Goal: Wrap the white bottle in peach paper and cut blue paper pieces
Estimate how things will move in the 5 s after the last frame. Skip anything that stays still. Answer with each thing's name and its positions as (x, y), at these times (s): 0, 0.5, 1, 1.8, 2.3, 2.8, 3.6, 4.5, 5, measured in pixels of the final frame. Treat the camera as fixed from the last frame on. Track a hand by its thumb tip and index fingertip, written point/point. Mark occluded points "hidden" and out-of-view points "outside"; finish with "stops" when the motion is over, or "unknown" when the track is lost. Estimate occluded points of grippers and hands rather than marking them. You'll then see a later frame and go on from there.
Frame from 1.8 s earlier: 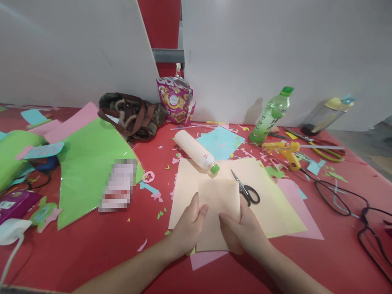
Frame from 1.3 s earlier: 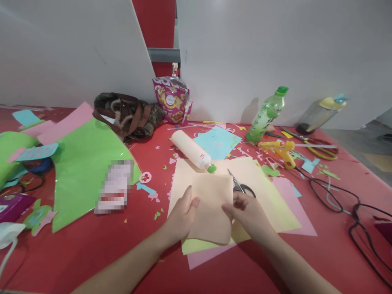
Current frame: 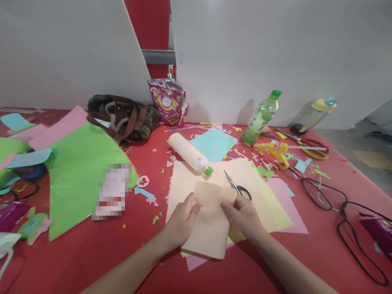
peach paper sheet: (209, 219) (211, 222) (208, 225) (204, 198) (208, 206) (210, 218) (210, 228) (225, 237) (219, 257)
left hand: (202, 201)/(203, 206) (204, 204)/(207, 203) (201, 199)/(206, 197) (192, 193)/(195, 185) (198, 196)/(201, 188) (196, 195)/(201, 196) (200, 201)/(205, 206) (205, 215)/(208, 210) (206, 218)/(203, 228)
right hand: (221, 199)/(220, 205) (227, 194)/(233, 201) (229, 201)/(223, 195) (216, 206)/(217, 210) (222, 199)/(225, 206) (222, 201)/(229, 208) (222, 198)/(228, 206) (224, 203)/(221, 211) (211, 221)/(210, 230)

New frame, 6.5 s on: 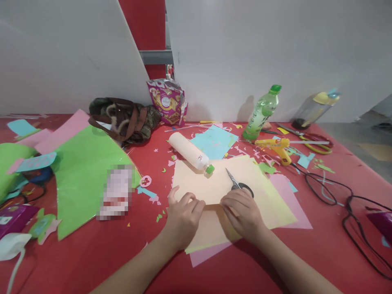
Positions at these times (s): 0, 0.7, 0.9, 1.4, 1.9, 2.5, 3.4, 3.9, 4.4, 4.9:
peach paper sheet: (211, 219) (211, 223) (213, 210) (212, 201) (214, 207) (204, 188) (211, 208) (208, 210) (209, 207) (201, 246)
left hand: (194, 207)/(203, 209) (197, 208)/(206, 210) (192, 201)/(199, 201) (187, 191)/(193, 185) (188, 196)/(195, 201) (178, 182)/(181, 189) (199, 198)/(194, 208) (197, 193)/(200, 199) (197, 196)/(197, 205) (205, 211)/(197, 224)
right hand: (225, 203)/(221, 206) (224, 201)/(220, 208) (232, 193)/(228, 200) (233, 191)/(230, 195) (240, 187)/(236, 192) (256, 174)/(251, 177) (231, 190)/(232, 185) (234, 190)/(236, 192) (233, 188)/(235, 193) (220, 208)/(214, 198)

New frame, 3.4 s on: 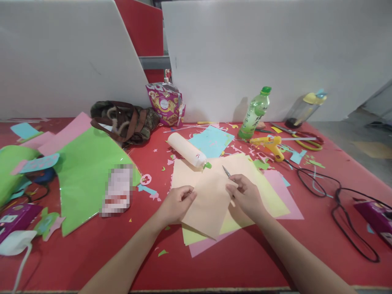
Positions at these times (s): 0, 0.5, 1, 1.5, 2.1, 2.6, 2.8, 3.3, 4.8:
peach paper sheet: (209, 202) (206, 203) (207, 201) (200, 236) (207, 230) (206, 223) (207, 220) (206, 229) (208, 201)
left hand: (197, 192)/(193, 202) (195, 188)/(198, 194) (195, 190)/(195, 199) (203, 205)/(195, 217) (201, 207)/(202, 215) (195, 204)/(197, 212) (194, 200)/(195, 209) (201, 207)/(200, 215) (193, 192)/(195, 186)
right hand: (227, 184)/(228, 181) (229, 184)/(231, 186) (229, 182)/(230, 187) (217, 202)/(211, 192) (213, 205)/(211, 211) (219, 199)/(215, 204) (226, 193)/(223, 198) (209, 206)/(209, 212) (226, 190)/(220, 194)

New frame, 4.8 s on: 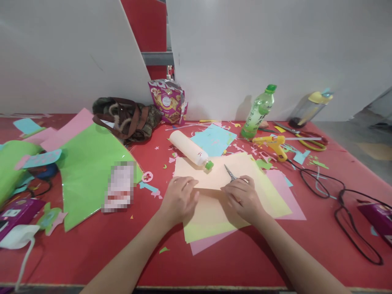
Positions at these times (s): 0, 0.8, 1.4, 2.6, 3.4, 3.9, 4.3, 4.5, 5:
peach paper sheet: (209, 200) (212, 220) (206, 187) (215, 184) (226, 199) (206, 204) (211, 199) (209, 205) (209, 209)
left hand: (194, 190)/(197, 184) (198, 200)/(201, 208) (186, 184)/(189, 186) (200, 190)/(197, 197) (202, 188)/(199, 182) (189, 177)/(188, 185) (183, 178)/(182, 181) (183, 184)/(184, 180) (198, 195)/(203, 186)
right hand: (228, 189)/(223, 192) (218, 198)/(217, 202) (238, 176)/(233, 178) (234, 180)/(234, 177) (231, 187)/(233, 188) (225, 188)/(219, 184) unknown

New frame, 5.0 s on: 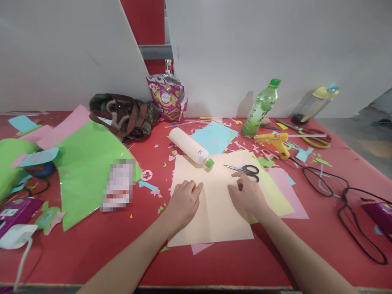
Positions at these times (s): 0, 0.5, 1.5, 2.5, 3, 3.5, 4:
peach paper sheet: (210, 207) (210, 208) (215, 204) (224, 199) stops
left hand: (198, 194)/(204, 185) (201, 193)/(204, 181) (204, 199)/(204, 183) (215, 221)/(204, 182) (213, 214)/(203, 182) (215, 227)/(203, 182) (213, 220)/(204, 186)
right hand: (233, 184)/(231, 178) (233, 181)/(230, 178) (234, 180)/(232, 171) (236, 181)/(234, 174) (234, 182)/(232, 175) (234, 184)/(232, 180) (238, 192)/(237, 191)

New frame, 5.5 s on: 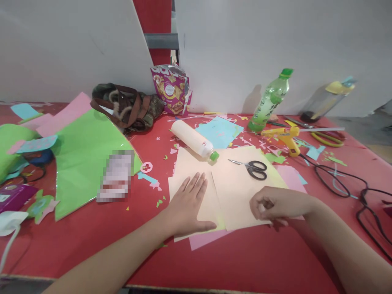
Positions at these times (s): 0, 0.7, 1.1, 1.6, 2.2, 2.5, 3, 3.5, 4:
peach paper sheet: (240, 196) (242, 204) (214, 181) (217, 185) (221, 192) (222, 197) (229, 206) (224, 218) (222, 228)
left hand: (216, 225)/(207, 180) (208, 208)/(217, 186) (199, 185)/(206, 198) (202, 183)/(195, 199) (204, 186)/(202, 186) (201, 191)/(202, 173) (208, 198)/(212, 213) (217, 204)/(212, 209) (218, 205)/(208, 219)
right hand: (265, 218)/(262, 221) (329, 249)/(259, 226) (307, 208)/(251, 172) (246, 193)/(237, 176) (245, 195)/(235, 199) (245, 195)/(242, 205) (240, 186)/(250, 199) (231, 195)/(244, 204) (228, 202)/(246, 206)

